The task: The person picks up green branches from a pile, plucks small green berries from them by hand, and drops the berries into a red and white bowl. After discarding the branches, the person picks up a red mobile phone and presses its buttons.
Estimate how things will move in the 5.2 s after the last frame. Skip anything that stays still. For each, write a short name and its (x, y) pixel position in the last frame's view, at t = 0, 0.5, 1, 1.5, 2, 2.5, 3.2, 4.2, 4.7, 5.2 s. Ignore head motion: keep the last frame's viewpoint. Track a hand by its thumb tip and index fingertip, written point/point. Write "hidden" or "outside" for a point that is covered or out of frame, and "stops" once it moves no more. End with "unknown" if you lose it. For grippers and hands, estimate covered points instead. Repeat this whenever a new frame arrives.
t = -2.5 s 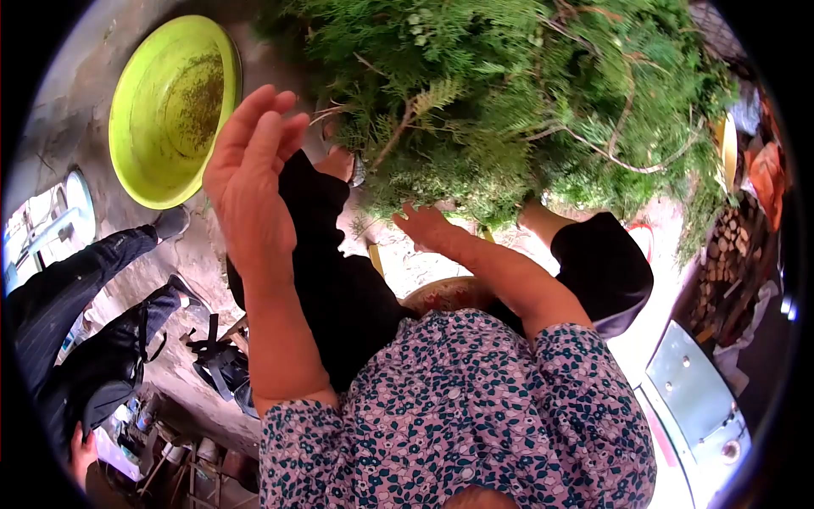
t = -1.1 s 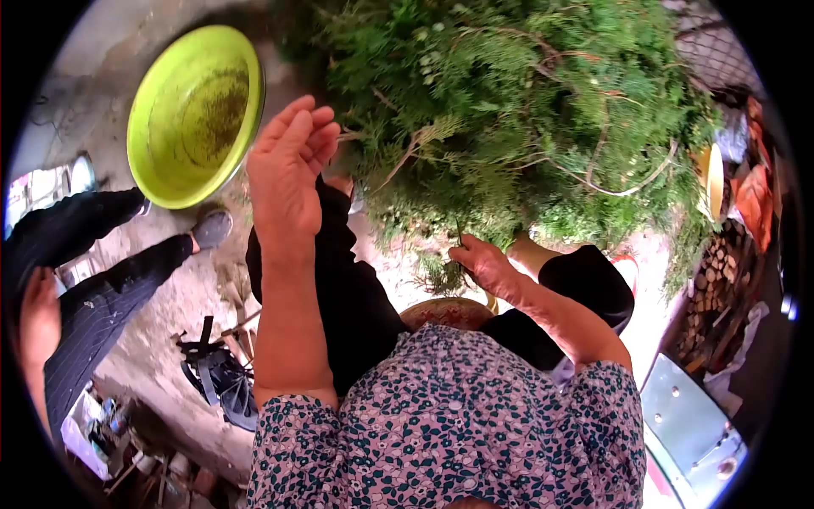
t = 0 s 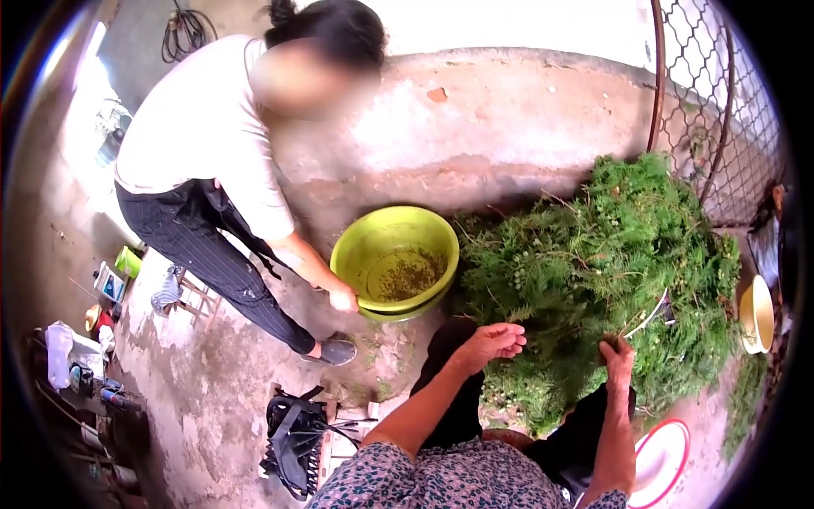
left hand: (513, 336)/(522, 332) (401, 240)/(392, 222) (327, 258)/(326, 240) (408, 296)/(411, 273) (392, 316)/(393, 296) (384, 321)/(387, 294) (379, 314)/(376, 274) outside (492, 494)/(502, 487) (528, 493)/(533, 478)

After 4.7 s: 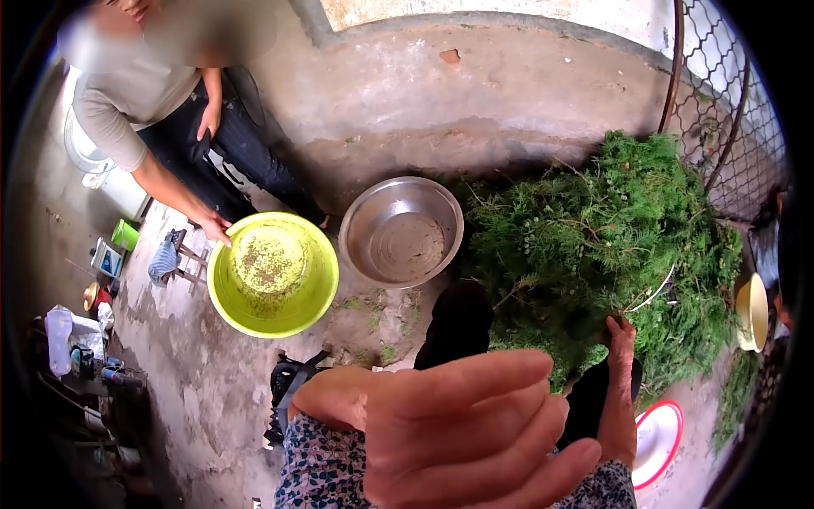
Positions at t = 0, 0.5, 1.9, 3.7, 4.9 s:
small green cypress sprig: (582, 326) (588, 328) (586, 327) (517, 289) (538, 292)
left hand: (564, 456)/(586, 445) (586, 454)/(597, 437) (516, 308)/(519, 294) (524, 305)/(533, 293) (511, 278)/(541, 292)
right hand: (610, 318)/(606, 316) (618, 316)/(613, 315) (621, 321)/(619, 321) (526, 337)/(518, 323) (524, 331)/(529, 310)

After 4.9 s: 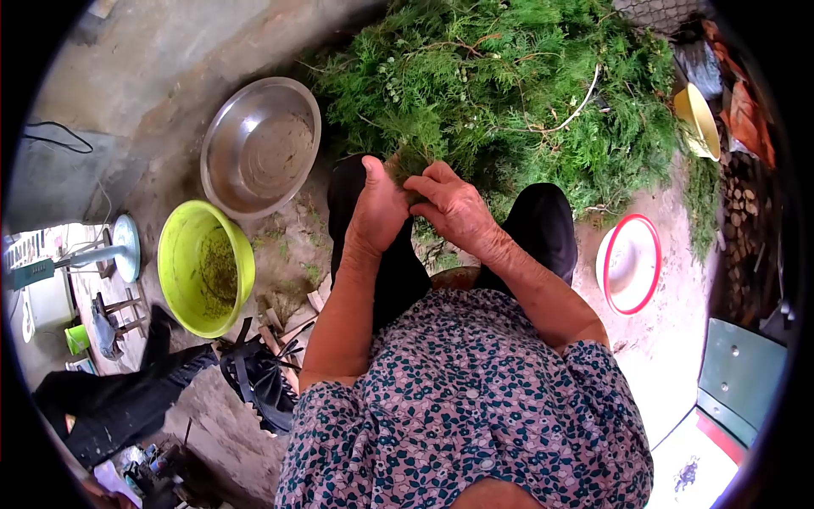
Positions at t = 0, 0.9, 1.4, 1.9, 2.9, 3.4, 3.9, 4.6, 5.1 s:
small green cypress sprig: (412, 153) (428, 172) (482, 185) (478, 179) (468, 164) (618, 217) (527, 273) hidden hidden
left hand: (361, 153)/(420, 148) (453, 209)/(451, 208) (467, 211)/(464, 207) (460, 203)/(455, 202) (480, 191)/(485, 184) (387, 97)/(385, 85) (372, 115)/(368, 111) (375, 121)/(370, 113) (369, 126)/(361, 123)
right hand: (417, 210)/(409, 181) (452, 194)/(450, 185) (605, 194)/(601, 193) (622, 284)/(619, 292) (490, 231)/(490, 222) (624, 267)/(615, 262) (506, 306)/(504, 306) (689, 267)/(690, 263) (622, 233)/(624, 228)

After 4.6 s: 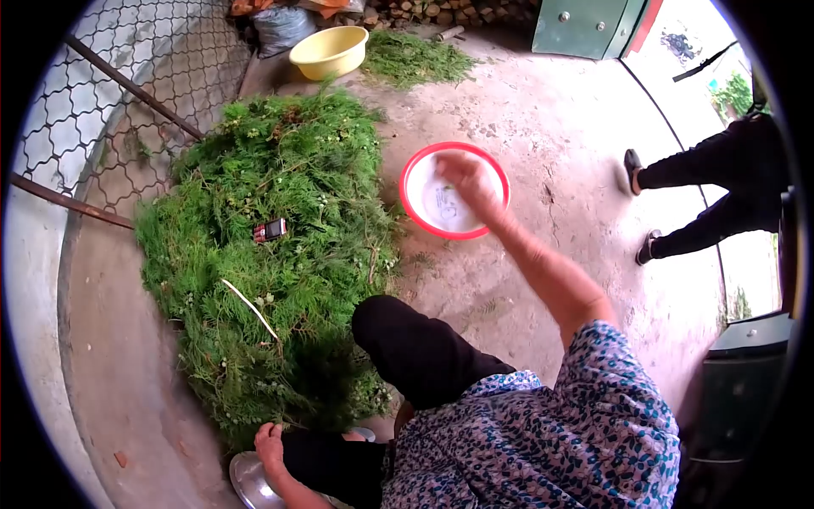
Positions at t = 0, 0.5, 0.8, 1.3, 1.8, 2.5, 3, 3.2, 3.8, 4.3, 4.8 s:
green branch with long pale stem: (276, 338) (276, 338) (276, 338) (276, 338) (276, 338) (276, 338) (276, 338) (278, 337) (300, 409) (330, 402) (350, 405)
left hand: (278, 428)/(272, 426) (279, 439)/(277, 440) (276, 443)/(273, 444) (276, 437)/(273, 438) (275, 427)/(271, 428) (283, 432)/(272, 430) (287, 433)/(276, 431) (286, 428)/(276, 426) (272, 401)/(266, 393) (307, 396)/(303, 388) (326, 400)/(327, 398)
right hand: (438, 169)/(437, 161) (388, 270)/(386, 261) (377, 266)/(373, 258) (371, 265)/(367, 259) (387, 269)/(382, 263) (297, 340)/(293, 338) (258, 333)/(249, 313) (249, 335)/(253, 327) (303, 413)/(299, 401) (318, 402)/(292, 388) (330, 406)/(318, 398)

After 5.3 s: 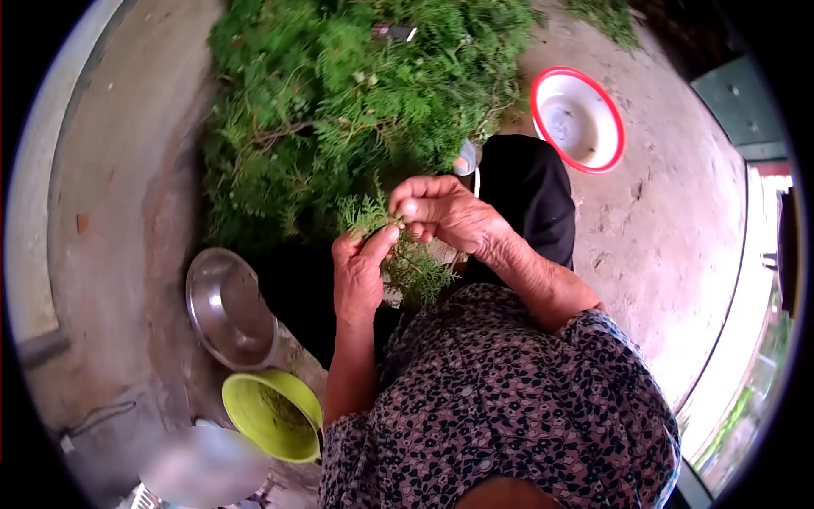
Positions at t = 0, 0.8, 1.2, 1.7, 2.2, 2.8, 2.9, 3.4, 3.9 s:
green branch with long pale stem: (410, 255) (336, 241) (325, 210) (319, 232) (269, 290) (294, 297) (300, 294) (326, 274) (341, 297)
left hand: (390, 228)/(394, 223) (274, 214)/(285, 209) (260, 238)/(276, 223) (276, 243)/(287, 218) (289, 274)/(292, 270) (333, 272)/(333, 268) (339, 272)/(338, 269) (340, 282)/(359, 272) (369, 292)/(362, 276)
right hand: (405, 202)/(396, 208) (415, 232)/(403, 225) (393, 207)/(388, 218) (416, 213)/(400, 230) (338, 217)/(339, 227) (298, 239)/(315, 218) (304, 231)/(322, 217) (346, 173)/(346, 179) (364, 209)/(362, 216)

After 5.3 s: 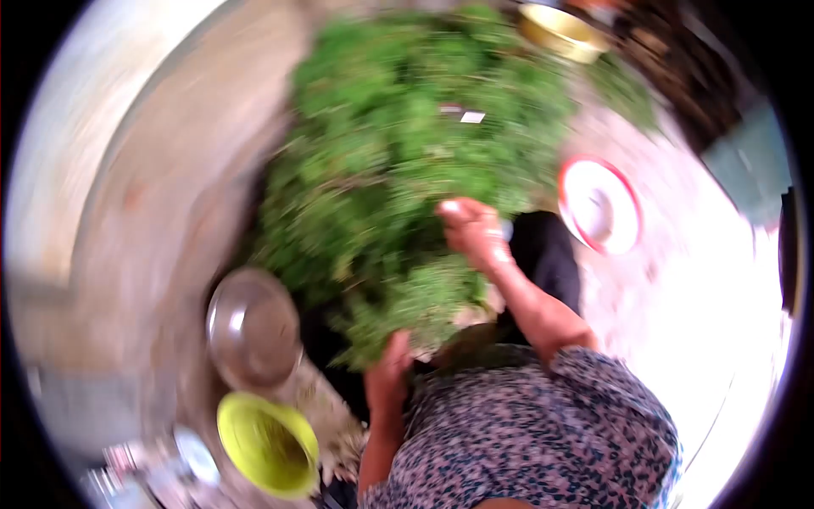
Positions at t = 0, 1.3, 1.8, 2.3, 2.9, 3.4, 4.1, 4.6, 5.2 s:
green branch with long pale stem: (413, 312) (463, 215) (502, 226) (739, 330) hidden hidden hidden hidden hidden
red and white bowl: (600, 205) (600, 205) (600, 205) (600, 205) (600, 205) (590, 220) (562, 244) stops
leafy green branch with brown stem: hidden hidden (531, 186) (531, 186) (531, 186) (531, 186) (531, 178) (505, 124) (330, 207)
left hand: (407, 348)/(408, 336) (414, 178)/(423, 176) (394, 193)/(419, 196) (464, 233)/(461, 225) (335, 275)/(325, 274) (313, 286)/(308, 291) (298, 301)/(297, 310) (313, 295)/(310, 296) (332, 292)/(323, 291)
right hand: (446, 205)/(446, 216) (542, 238)/(546, 197) (523, 278)/(524, 264) (745, 352)/(743, 353) (572, 263)/(574, 251) (550, 278)/(557, 263) (531, 206)/(524, 210) (535, 117)/(532, 121) (394, 212)/(378, 195)

